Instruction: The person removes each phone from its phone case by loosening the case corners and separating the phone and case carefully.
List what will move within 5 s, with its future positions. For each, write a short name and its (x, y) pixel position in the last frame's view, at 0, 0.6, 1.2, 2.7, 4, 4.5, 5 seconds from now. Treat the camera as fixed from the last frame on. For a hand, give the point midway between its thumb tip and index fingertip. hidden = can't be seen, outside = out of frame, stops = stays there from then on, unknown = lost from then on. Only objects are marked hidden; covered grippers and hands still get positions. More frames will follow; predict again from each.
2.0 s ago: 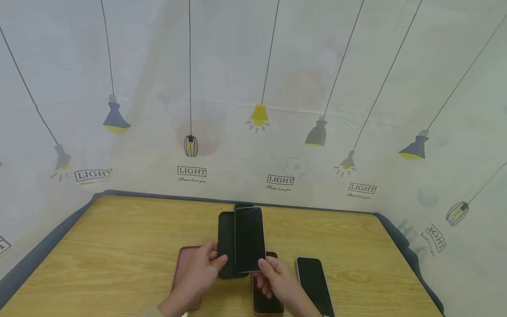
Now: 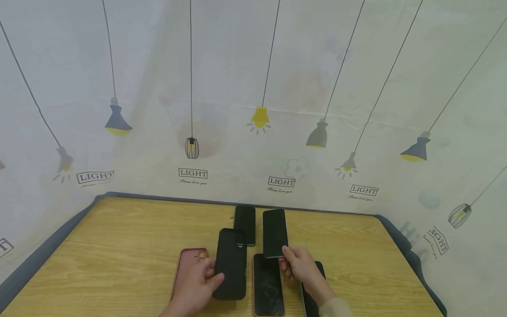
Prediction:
black phone case: (231, 263) (234, 264) (235, 266) (232, 273) (233, 283) (228, 277) (228, 277)
left hand: (224, 263) (226, 265) (229, 265) (229, 271) (224, 275) (250, 277) (263, 281)

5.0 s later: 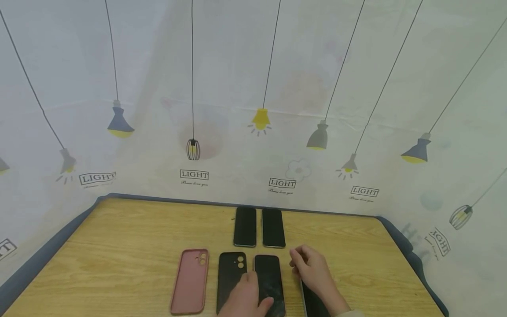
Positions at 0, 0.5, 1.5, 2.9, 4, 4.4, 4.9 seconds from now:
left hand: (264, 282) (271, 287) (272, 285) (264, 269) stops

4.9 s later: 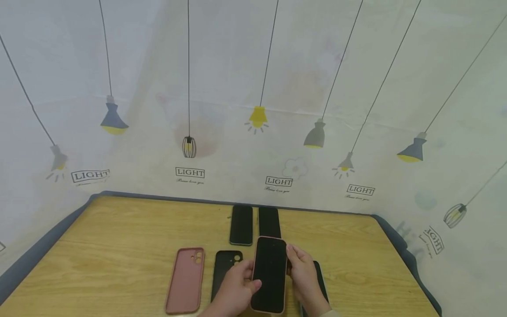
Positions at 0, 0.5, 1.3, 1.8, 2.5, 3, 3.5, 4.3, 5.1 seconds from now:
black smartphone: (269, 275) (267, 270) (254, 251) (255, 251) (256, 252) (256, 256) (259, 260) (262, 260) (271, 257)
pink phone case: (255, 270) (252, 265) (237, 246) (238, 246) (240, 246) (240, 250) (245, 253) (245, 255) (253, 264)
left hand: (262, 269) (260, 266) (248, 248) (249, 248) (251, 249) (251, 252) (253, 255) (256, 258) (254, 262)
right hand: (281, 240) (281, 239) (264, 260) (268, 260) (267, 258) (269, 272) (270, 282) (274, 278) (284, 267)

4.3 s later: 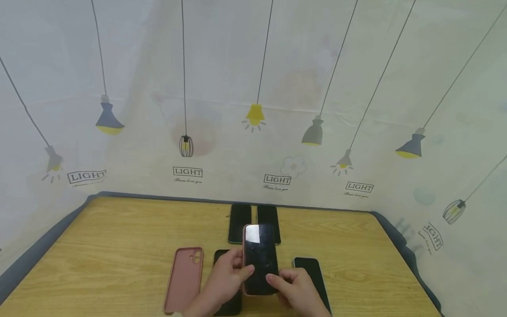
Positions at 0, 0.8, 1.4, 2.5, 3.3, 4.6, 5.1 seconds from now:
black smartphone: (261, 259) (270, 256) (279, 247) (297, 234) (301, 228) (299, 226) (298, 225)
pink phone case: (244, 254) (251, 263) (260, 269) (264, 276) (267, 279) stops
left hand: (254, 257) (253, 261) (254, 266) (255, 275) (259, 277) stops
right hand: (273, 277) (283, 265) (291, 259) (305, 246) (309, 236) (304, 237) (305, 240)

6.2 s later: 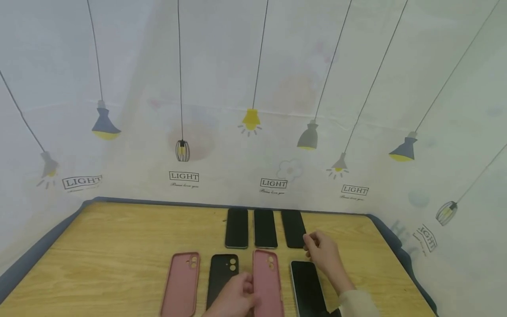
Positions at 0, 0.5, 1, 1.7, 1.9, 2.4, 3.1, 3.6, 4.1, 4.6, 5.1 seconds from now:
smartphone in white case: (308, 289) (308, 289) (308, 289) (308, 289) (308, 289) (308, 289) (307, 288) (306, 288) (308, 287) (306, 286) (298, 279)
left hand: (260, 283) (261, 285) (259, 284) (256, 278) (259, 277) (268, 278) (274, 282) (274, 281) (271, 282) (272, 281) (277, 283)
right hand: (303, 234) (301, 242) (299, 246) (306, 251) (308, 256) (312, 269) (311, 289) (310, 292) (312, 285) (312, 274) (308, 266)

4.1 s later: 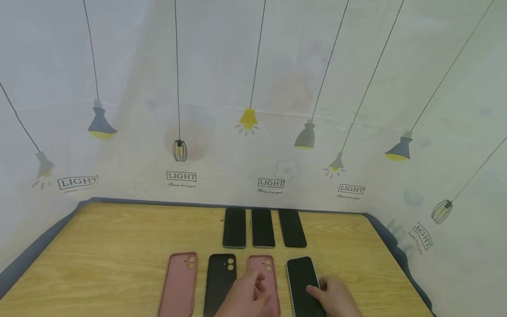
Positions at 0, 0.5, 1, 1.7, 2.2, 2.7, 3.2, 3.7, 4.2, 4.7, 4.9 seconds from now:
smartphone in white case: (305, 286) (303, 285) (296, 278) (281, 274) (281, 277) (282, 279) (283, 280) (282, 281) (282, 276) (271, 262) (268, 259)
left hand: (269, 281) (270, 281) (275, 283) (276, 281) (275, 284) (276, 286) (277, 286) (276, 287) (276, 282) (267, 268) (265, 265)
right hand: (309, 284) (310, 273) (306, 265) (292, 263) (292, 252) (291, 246) (293, 245) (296, 246) (295, 242) (282, 259) (278, 267)

